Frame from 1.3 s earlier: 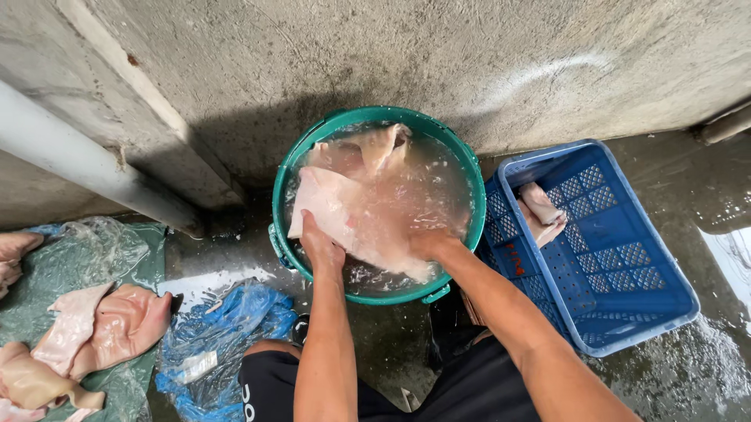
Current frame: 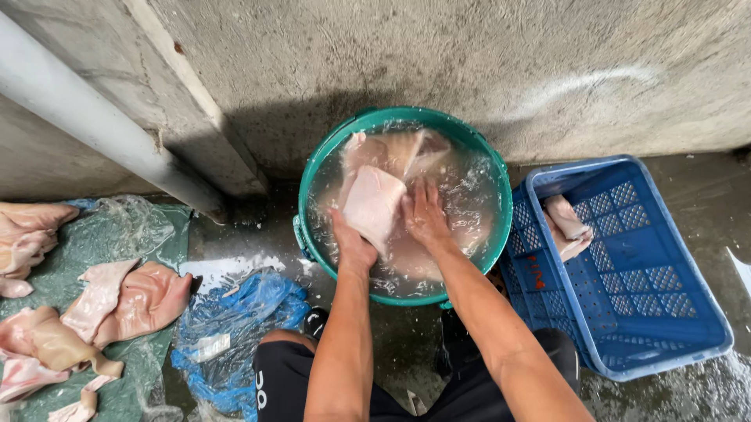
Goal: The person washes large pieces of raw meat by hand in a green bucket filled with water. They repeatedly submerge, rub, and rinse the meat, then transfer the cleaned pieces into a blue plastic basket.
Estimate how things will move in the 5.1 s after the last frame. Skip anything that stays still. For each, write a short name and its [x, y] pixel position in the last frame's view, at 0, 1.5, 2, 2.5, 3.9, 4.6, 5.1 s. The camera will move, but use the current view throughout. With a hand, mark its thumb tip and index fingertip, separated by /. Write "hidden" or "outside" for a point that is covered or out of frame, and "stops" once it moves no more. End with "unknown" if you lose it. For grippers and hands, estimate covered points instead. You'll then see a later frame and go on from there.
large pale pink slab of pork skin: [387, 217] [404, 215] [402, 214] [403, 214] [406, 218] [391, 210] [389, 207]
left hand: [331, 208]/[363, 191] [365, 200]/[384, 199] [362, 202]/[374, 196] [362, 202]/[373, 196] [357, 206]/[360, 204] [372, 206]/[371, 191] [353, 200]/[366, 189]
right hand: [400, 201]/[411, 183] [403, 201]/[402, 200] [398, 224]/[396, 217] [397, 217]/[398, 213] [285, 206]/[278, 195] [404, 220]/[401, 210] [388, 223]/[386, 215]

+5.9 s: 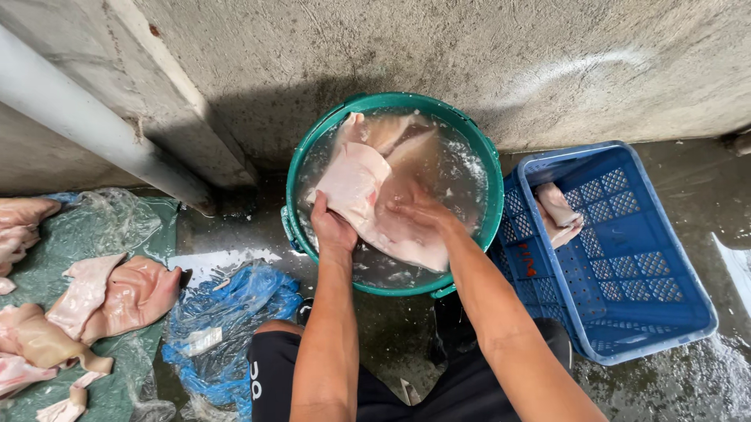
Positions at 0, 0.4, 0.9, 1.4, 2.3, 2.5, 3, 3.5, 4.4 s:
large pale pink slab of pork skin: [375, 206] [371, 205] [393, 200] [373, 202] stops
left hand: [320, 190]/[338, 175] [367, 200]/[369, 203] [372, 199]/[380, 198] [337, 186]/[354, 182] [340, 188]/[358, 183] [338, 187]/[355, 181] [336, 188]/[354, 182] [320, 185]/[349, 177] [316, 189]/[344, 174]
right hand: [388, 209]/[412, 178] [370, 199]/[382, 179] [418, 155]/[421, 166] [376, 198]/[371, 186] [386, 210]/[385, 213] [374, 234]/[370, 223] [411, 185]/[409, 190] [391, 190]/[389, 192] [395, 205]/[395, 206]

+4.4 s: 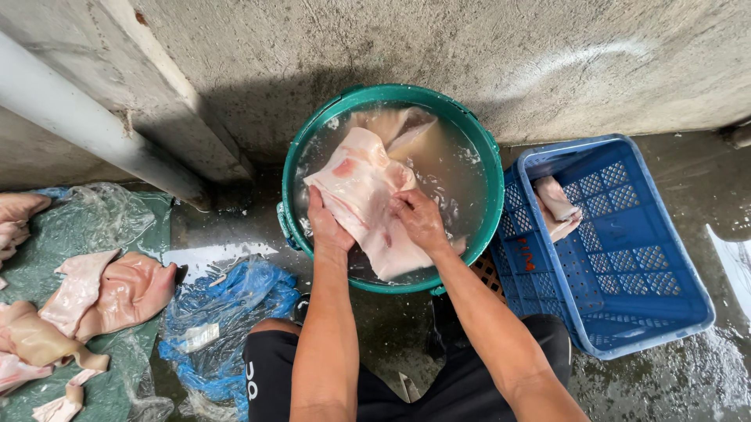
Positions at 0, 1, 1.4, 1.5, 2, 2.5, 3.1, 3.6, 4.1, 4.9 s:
large pale pink slab of pork skin: [370, 202] [367, 203] [367, 203] [368, 207] [381, 197] [374, 197] [368, 196] [380, 187] [374, 189] [396, 182]
left hand: [313, 185]/[341, 169] [311, 188]/[338, 169] [312, 185]/[337, 167] [313, 185]/[336, 168] [316, 190]/[319, 174] [336, 184]/[342, 177] [325, 183]/[332, 177] [350, 191]/[342, 180] [337, 182]/[336, 170] [387, 208]/[379, 201]
right hand: [393, 201]/[393, 202] [375, 175]/[377, 173] [372, 155]/[369, 154] [339, 151]/[336, 148] [268, 204]/[244, 180] [377, 173]/[393, 159] [364, 218]/[366, 189] [359, 229]/[362, 190] [391, 241]/[398, 192] [475, 149]/[474, 133]

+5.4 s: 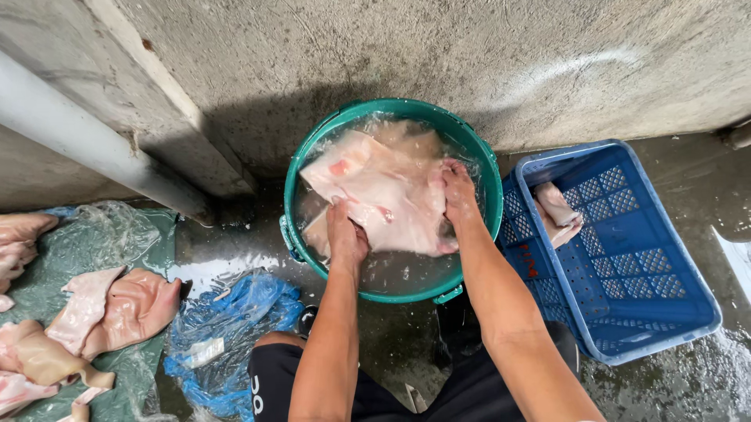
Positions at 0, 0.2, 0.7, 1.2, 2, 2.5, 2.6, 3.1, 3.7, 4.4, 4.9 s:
large pale pink slab of pork skin: [381, 197] [388, 194] [359, 181] [359, 178] [364, 186] [368, 192] [372, 192] [364, 197] [404, 192] [416, 193] [415, 196]
left hand: [347, 199]/[355, 195] [384, 213]/[379, 206] [344, 200]/[340, 191] [377, 207]/[361, 195] [375, 220]/[378, 214] [382, 221]/[393, 224] [397, 229]/[405, 233] [389, 229]/[396, 234] [388, 215]/[365, 211] [416, 230]/[406, 234] [413, 229]/[412, 216]
right hand: [444, 167]/[443, 157] [455, 167]/[454, 156] [377, 241]/[371, 203] [406, 217]/[402, 203] [384, 214]/[385, 197] [383, 201]/[393, 188] [370, 202]/[390, 173] [353, 197]/[360, 171] [451, 192]/[471, 164] [411, 156]/[405, 156] [429, 153]/[435, 147]

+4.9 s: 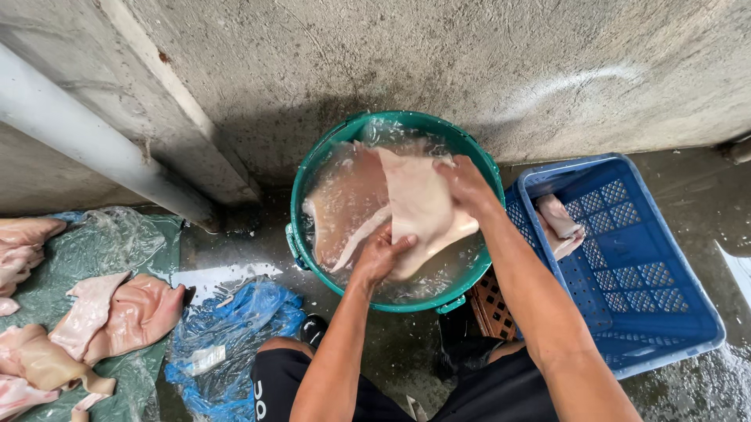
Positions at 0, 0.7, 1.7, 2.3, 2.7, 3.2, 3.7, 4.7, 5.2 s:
large pale pink slab of pork skin: [419, 205] [426, 205] [425, 204] [413, 193] [462, 178] [597, 217] [646, 281] [595, 279] [558, 281]
left hand: [417, 239]/[416, 225] [412, 195]/[383, 162] [376, 212]/[383, 194] [375, 207]/[365, 178] [432, 210]/[425, 185] [563, 245]/[555, 218] [612, 298]/[603, 285] [580, 311]/[575, 267] [543, 301]/[556, 285]
right hand: [433, 163]/[439, 158] [425, 198]/[435, 184] [512, 198]/[492, 183] [503, 195]/[503, 177] [576, 187]/[580, 169] [709, 249]/[719, 236] [736, 300]/[750, 299] [603, 275]/[610, 261] [552, 279]/[569, 264]

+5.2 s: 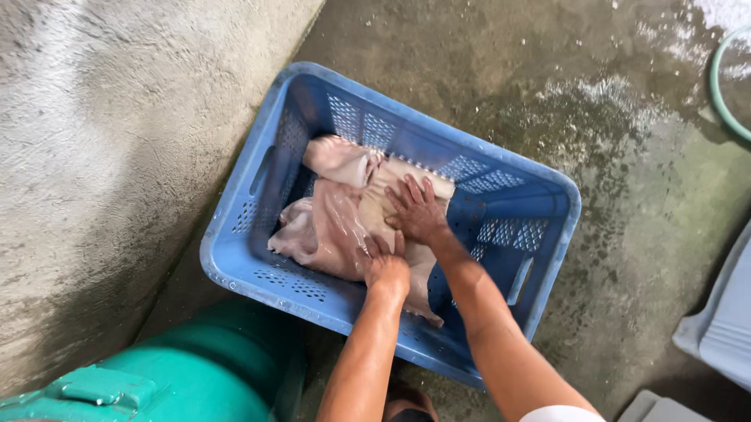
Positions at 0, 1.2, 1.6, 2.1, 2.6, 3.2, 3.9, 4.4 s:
left hand: [400, 264]/[396, 228] outside outside outside outside outside outside outside
right hand: [388, 222]/[387, 188] outside outside/[83, 371] outside outside outside outside outside

